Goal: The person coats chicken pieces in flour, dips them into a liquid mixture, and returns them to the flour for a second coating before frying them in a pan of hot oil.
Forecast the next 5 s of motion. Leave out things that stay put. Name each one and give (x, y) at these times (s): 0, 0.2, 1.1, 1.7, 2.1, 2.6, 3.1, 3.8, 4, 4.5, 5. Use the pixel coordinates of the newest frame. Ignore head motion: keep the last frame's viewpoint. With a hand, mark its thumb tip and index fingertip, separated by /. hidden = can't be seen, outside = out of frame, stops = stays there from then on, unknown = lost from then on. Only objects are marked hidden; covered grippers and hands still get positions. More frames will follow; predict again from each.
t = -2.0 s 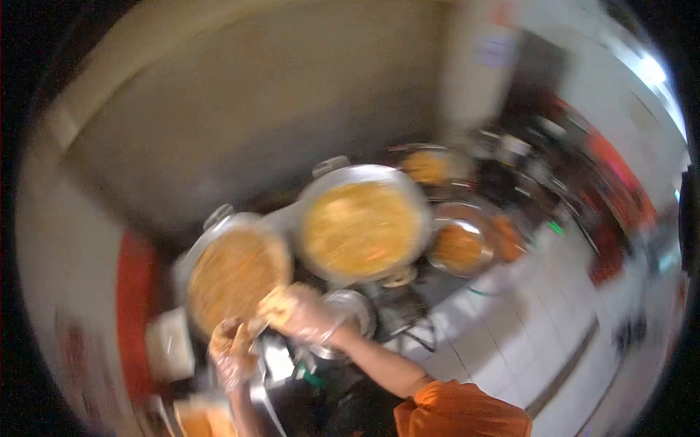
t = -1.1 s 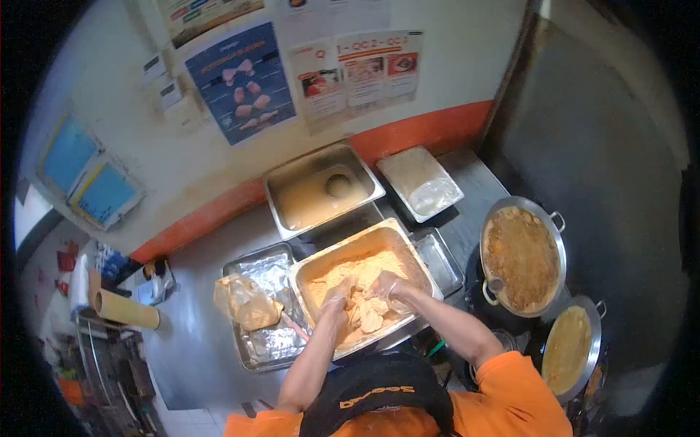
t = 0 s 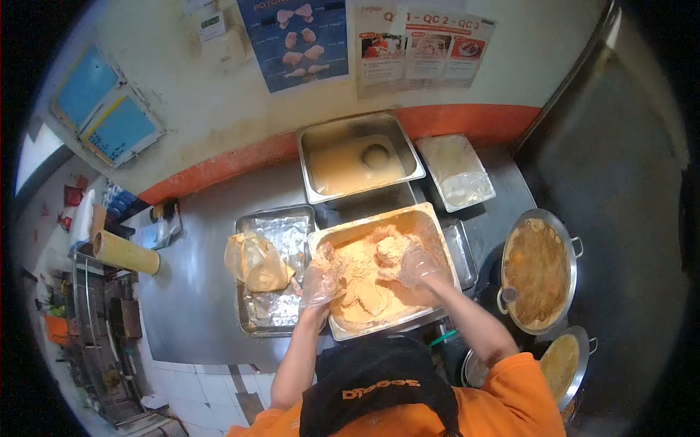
flour-coated chicken piece: (389, 251) (389, 252) (410, 273) (396, 245) (383, 268) (381, 261) (364, 254) (360, 250) (368, 262) (368, 262) (377, 266)
flour-coated chicken piece: hidden hidden hidden hidden hidden hidden hidden (361, 282) (338, 268) (338, 255) (320, 247)
left hand: (342, 262)/(338, 251) (334, 267)/(326, 245) (326, 264)/(325, 255) (326, 269)/(322, 257) (304, 276)/(320, 254) (354, 282)/(354, 278) (358, 312)/(353, 312) (354, 304)/(346, 301) (337, 282)/(330, 270) (347, 267)/(333, 256) (327, 267)/(320, 241)
right hand: (386, 274)/(399, 261) (392, 269)/(411, 253) (406, 272)/(411, 261) (388, 255)/(398, 234) (373, 268)/(382, 256) (376, 265)/(386, 254) (363, 267)/(369, 254) (374, 252)/(379, 235) (402, 250)/(407, 232) (394, 252)/(398, 248) (371, 251)/(373, 250)

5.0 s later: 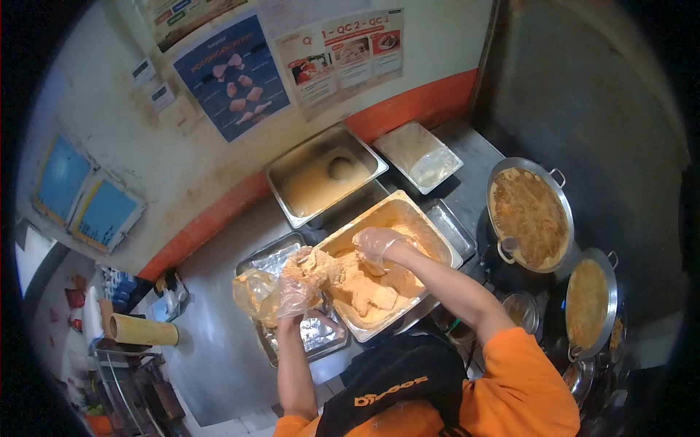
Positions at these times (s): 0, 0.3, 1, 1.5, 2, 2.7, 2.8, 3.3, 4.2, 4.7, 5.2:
flour-coated chicken piece: (370, 258) (393, 243) (614, 288) hidden hidden hidden hidden hidden hidden hidden hidden
flour-coated chicken piece: (318, 267) (307, 257) (318, 271) (306, 281) (369, 259) (369, 259) (369, 259) (369, 265) (366, 267) (371, 248) (414, 226)
left hand: (325, 273)/(312, 254) (331, 266)/(330, 252) (392, 259)/(380, 249) (370, 281)/(348, 271) (356, 261)/(337, 248) (330, 289)/(324, 276) (324, 291)/(317, 280) (285, 307)/(277, 297) (278, 328)/(271, 322) (274, 343)/(268, 336) (282, 339)/(275, 332)
right hand: (362, 250)/(364, 249) (378, 247)/(384, 245) (608, 288)/(610, 284) (618, 286)/(617, 284) (445, 265)/(437, 252) (363, 258)/(369, 250) (370, 256)/(374, 245) (363, 266)/(366, 256) (368, 276)/(369, 264) (374, 243)/(373, 236) (403, 223)/(400, 219)

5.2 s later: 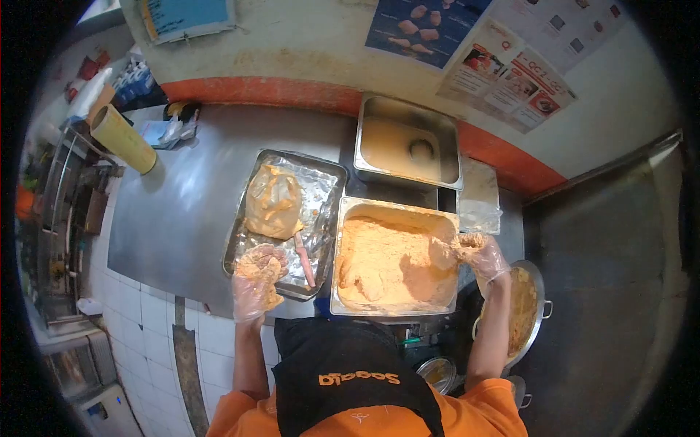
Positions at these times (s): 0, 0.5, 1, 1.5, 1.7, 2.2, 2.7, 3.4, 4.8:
flour-coated chicken piece: (443, 252) (464, 281) (482, 406) hidden hidden hidden hidden hidden hidden
flour-coated chicken piece: (371, 286) hidden hidden hidden hidden (402, 252) (413, 243) (397, 142) (376, 257)
flour-coated chicken piece: (349, 273) hidden hidden hidden hidden (365, 254) (356, 256) (371, 261) (328, 253)
left hand: (273, 264)/(268, 250) (331, 264)/(322, 247) (388, 256)/(383, 244) (365, 276)/(364, 252) (362, 280)/(364, 258) (368, 262)/(368, 254) (364, 262)/(361, 257) (370, 275)/(373, 256) (325, 267)/(312, 254)
right hand: (455, 251)/(454, 245) (505, 298)/(505, 289) (495, 410)/(495, 410) (539, 365)/(541, 362) (502, 287)/(500, 278) (405, 267)/(409, 243) (421, 244)/(426, 232) (389, 152)/(394, 145) (375, 259)/(384, 257)

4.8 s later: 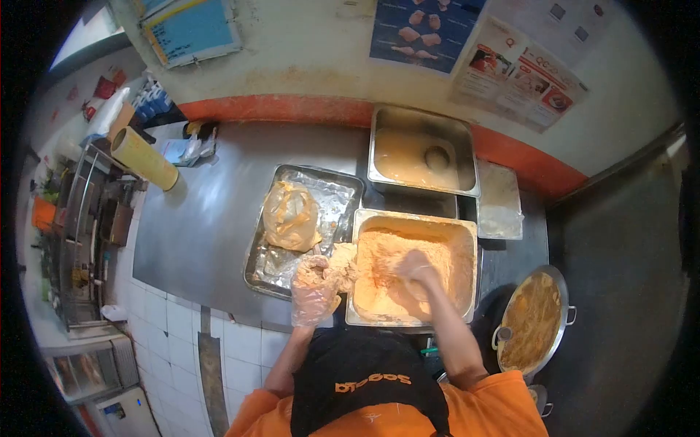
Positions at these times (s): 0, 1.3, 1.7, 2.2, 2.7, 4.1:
flour-coated chicken piece: (394, 268) (383, 271) (381, 271) (386, 267) (397, 264) (545, 368)
flour-coated chicken piece: (342, 265) (332, 258) (330, 260) (326, 257) (323, 258) (350, 261)
left hand: (338, 279)/(326, 266) (331, 278)/(319, 260) (325, 280)/(315, 263) (321, 280)/(309, 262) (326, 289)/(321, 264) (418, 279)/(415, 275)
right hand: (393, 269)/(402, 267) (404, 282)/(410, 276) (371, 266)/(387, 260) (400, 281)/(409, 274) (392, 257)/(399, 254) (543, 377)/(550, 371)

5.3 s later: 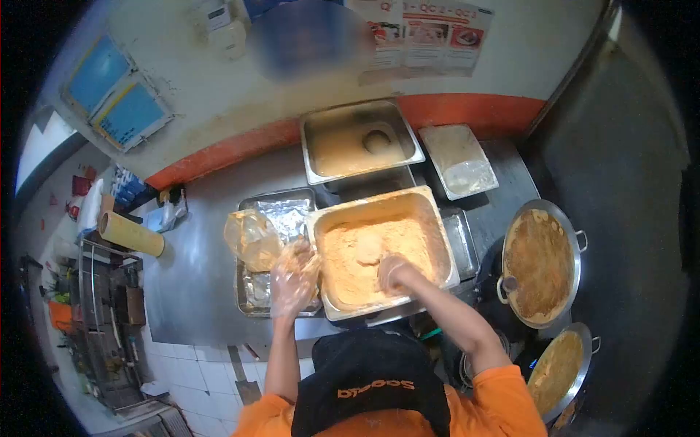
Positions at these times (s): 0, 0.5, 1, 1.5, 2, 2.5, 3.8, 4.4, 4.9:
flour-coated chicken piece: (369, 247) (368, 251) (369, 188) (354, 154) (351, 140) (352, 261) (365, 270) (360, 245) (367, 250)
left hand: (318, 263)/(307, 251) (270, 290)/(264, 274) (277, 272)/(276, 263) (271, 270)/(266, 259) (274, 269)/(273, 261) (282, 282)/(276, 267) (270, 294)/(265, 279) (270, 292)/(265, 277) (270, 286)/(264, 273)
right hand: (382, 284)/(390, 273) (365, 243)/(375, 239) (360, 180)/(368, 165) (338, 158)/(347, 148) (348, 133)/(355, 122) (347, 259)/(340, 253) (379, 269)/(378, 260) (353, 263)/(362, 232) (358, 256)/(367, 248)

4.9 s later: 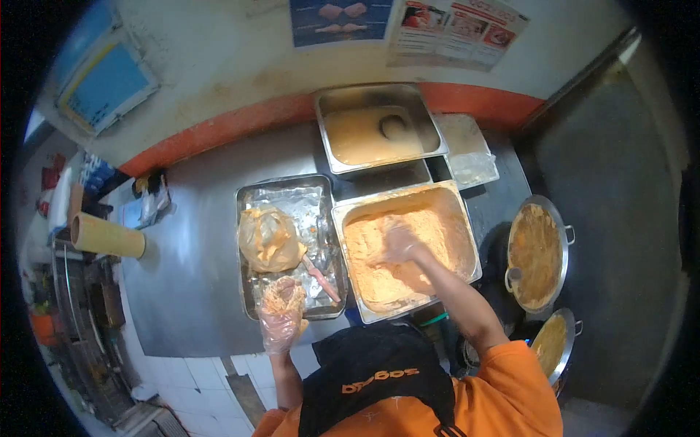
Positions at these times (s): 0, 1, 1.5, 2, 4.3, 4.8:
right hand: (380, 251)/(386, 241) (380, 264)/(372, 240) (401, 257)/(402, 251) (388, 247)/(398, 235) unknown

